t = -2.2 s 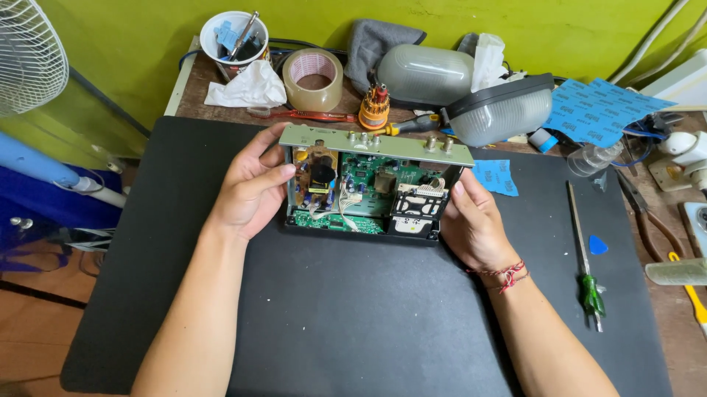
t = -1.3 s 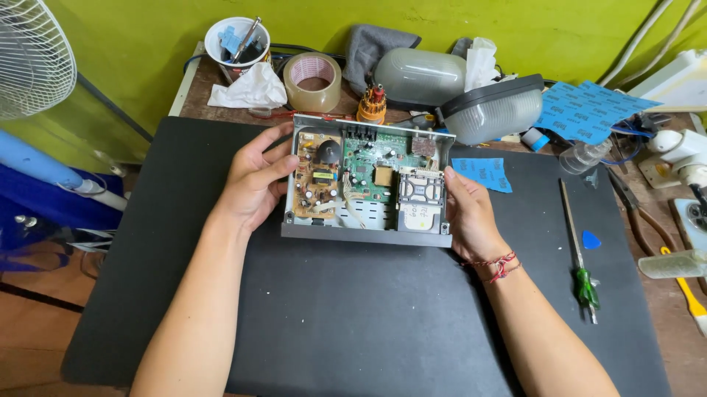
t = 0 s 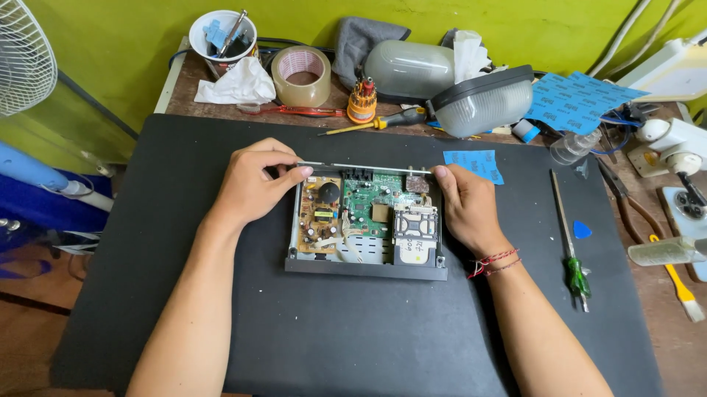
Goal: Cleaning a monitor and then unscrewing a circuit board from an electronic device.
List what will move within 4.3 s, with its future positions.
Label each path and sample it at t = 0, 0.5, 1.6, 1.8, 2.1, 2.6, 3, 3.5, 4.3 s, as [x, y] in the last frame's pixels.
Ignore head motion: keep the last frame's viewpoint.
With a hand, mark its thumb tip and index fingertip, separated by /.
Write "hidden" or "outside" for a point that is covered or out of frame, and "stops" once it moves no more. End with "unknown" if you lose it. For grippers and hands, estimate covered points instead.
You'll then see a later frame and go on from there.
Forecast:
open electronic device with circuit boards: [367, 221] [370, 222] [369, 223] [368, 225] [369, 222] [365, 218] [365, 213] [354, 205] [349, 206]
right hand: [441, 169]/[430, 179] [450, 163]/[429, 162] [448, 163]/[426, 164] [441, 164]/[422, 168] [429, 169]/[420, 168] [416, 173]/[415, 166] [416, 166]/[418, 157] [336, 232]/[352, 242] [336, 229]/[356, 238]

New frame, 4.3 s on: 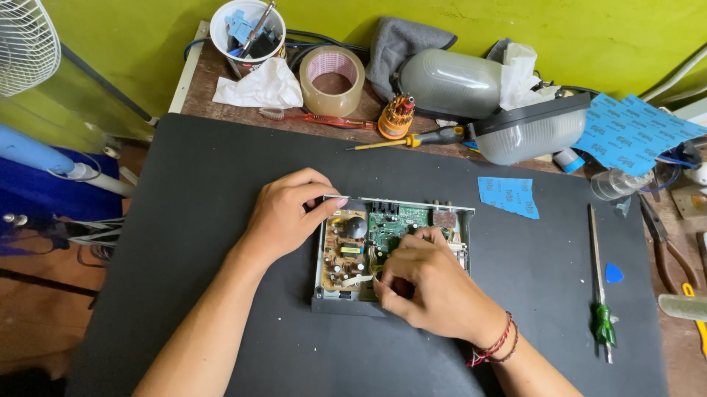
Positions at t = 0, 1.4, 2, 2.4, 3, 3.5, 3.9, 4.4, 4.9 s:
left hand: [342, 200]/[337, 197] [343, 199]/[341, 197] [343, 199]/[342, 196] [344, 197]/[342, 196] [342, 197]/[338, 197] [344, 196]/[339, 198] [342, 190]/[341, 188] [320, 179]/[321, 185] [436, 231]/[428, 248]
right hand: [373, 285]/[394, 297] [383, 268]/[390, 274] [382, 267]/[384, 268] [383, 266]/[387, 269] [384, 266]/[387, 270] [381, 267]/[387, 270] [398, 258]/[396, 252] [529, 252]/[525, 250] [538, 276]/[538, 261]

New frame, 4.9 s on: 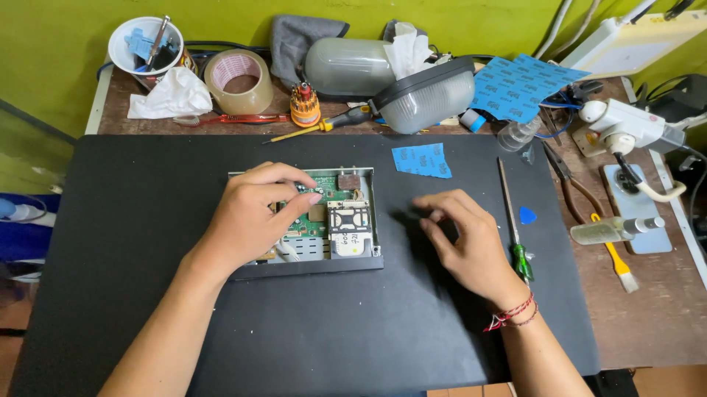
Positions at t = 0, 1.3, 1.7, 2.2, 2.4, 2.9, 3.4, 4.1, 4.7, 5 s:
open electronic device with circuit boards: [308, 224] [308, 224] [309, 221] [310, 213] [301, 217] [297, 219] [296, 222] [286, 237] [262, 234] [264, 230]
yellow and black screwdriver: [325, 126] [327, 127] [321, 107] [275, 191] [242, 215] [241, 213] [241, 218] [224, 235] [221, 224] [244, 226]
left hand: [309, 191]/[307, 209] [211, 299]/[203, 168] [224, 287]/[208, 173] [233, 283]/[204, 168] [232, 283]/[202, 166] [232, 286]/[203, 171] [231, 285]/[206, 173] [228, 283]/[207, 176] [234, 284]/[207, 173] [235, 283]/[206, 174]
right hand: [423, 220]/[419, 207] [334, 122]/[332, 115] [307, 116]/[306, 100] [225, 171]/[251, 126] [191, 201]/[200, 164] [183, 205]/[195, 169] [176, 215]/[188, 181] [138, 242]/[137, 242] [103, 238]/[138, 222] [126, 220]/[165, 226]

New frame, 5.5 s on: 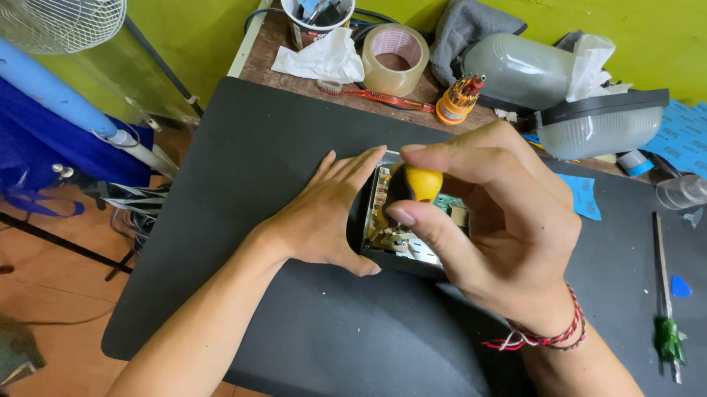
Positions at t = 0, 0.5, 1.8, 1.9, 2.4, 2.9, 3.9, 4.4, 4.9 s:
open electronic device with circuit boards: [418, 232] [424, 228] [447, 223] [447, 223] [447, 223] [447, 223] [423, 221] [415, 219] [412, 220]
yellow and black screwdriver: [403, 194] [405, 195] [430, 126] stops
long green-handled screwdriver: [666, 304] [666, 304] [666, 304] [666, 304] [695, 317] outside [449, 205] [427, 204] [419, 215]
left hand: [377, 275]/[382, 149] [376, 274]/[383, 149] [368, 167]/[364, 183] [377, 173]/[375, 194] [697, 341]/outside [654, 297]/[656, 294] [368, 278]/[378, 247] [367, 277]/[363, 251] [367, 277]/[357, 248]
right hand: [397, 209]/[416, 157] [413, 199]/[427, 146] [504, 136]/[504, 125] [537, 157]/[541, 146] [674, 344]/outside outside [572, 127]/[505, 145] [546, 134]/[489, 152] [545, 151]/[484, 161]

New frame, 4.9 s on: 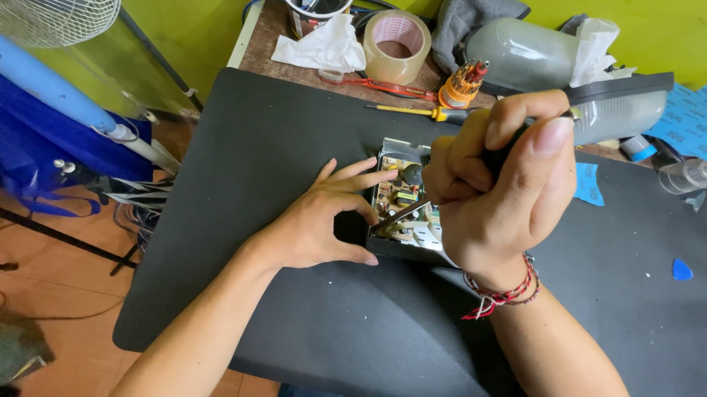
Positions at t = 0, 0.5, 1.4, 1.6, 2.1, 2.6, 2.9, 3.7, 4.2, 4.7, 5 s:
open electronic device with circuit boards: [418, 207] [409, 208] [409, 203] [403, 202] [431, 206] [452, 210] stops
long green-handled screwdriver: [433, 198] [421, 196] [398, 233] [395, 228] hidden [443, 191] [433, 187] [424, 176] [441, 176] [430, 176] [452, 166]
right hand: [566, 128]/[499, 143] [575, 117]/[480, 149] [546, 171]/[495, 229] [536, 176]/[493, 228] [455, 148]/[473, 119] [489, 153]/[454, 116] [462, 161]/[480, 106] [484, 139]/[486, 58] [444, 146]/[471, 81] [435, 138]/[480, 68] [442, 140]/[484, 78]

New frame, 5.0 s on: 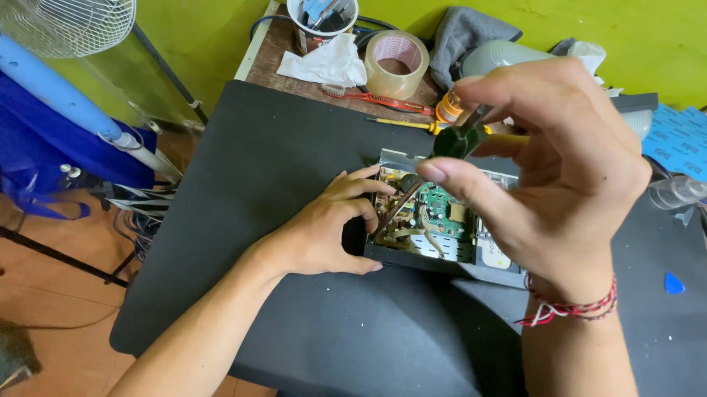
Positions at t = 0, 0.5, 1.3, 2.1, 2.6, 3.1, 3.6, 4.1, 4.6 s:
long green-handled screwdriver: [437, 160] [433, 162] [431, 155] [441, 155] [436, 154] [445, 160] [440, 146] [430, 154] [436, 154]
left hand: [379, 269]/[365, 238] [380, 268]/[366, 237] [380, 268]/[366, 236] [363, 235]/[375, 238] [365, 235]/[375, 238] [365, 235]/[374, 238] [369, 237]/[375, 238] [374, 236]/[380, 239] [373, 236]/[381, 239]
right hand: [434, 146]/[472, 90] [452, 139]/[472, 66] [455, 128]/[480, 50] [440, 138]/[470, 74] [462, 131]/[476, 63] [480, 117]/[496, 70] [431, 144]/[469, 74] [453, 133]/[469, 67] [452, 129]/[478, 67]

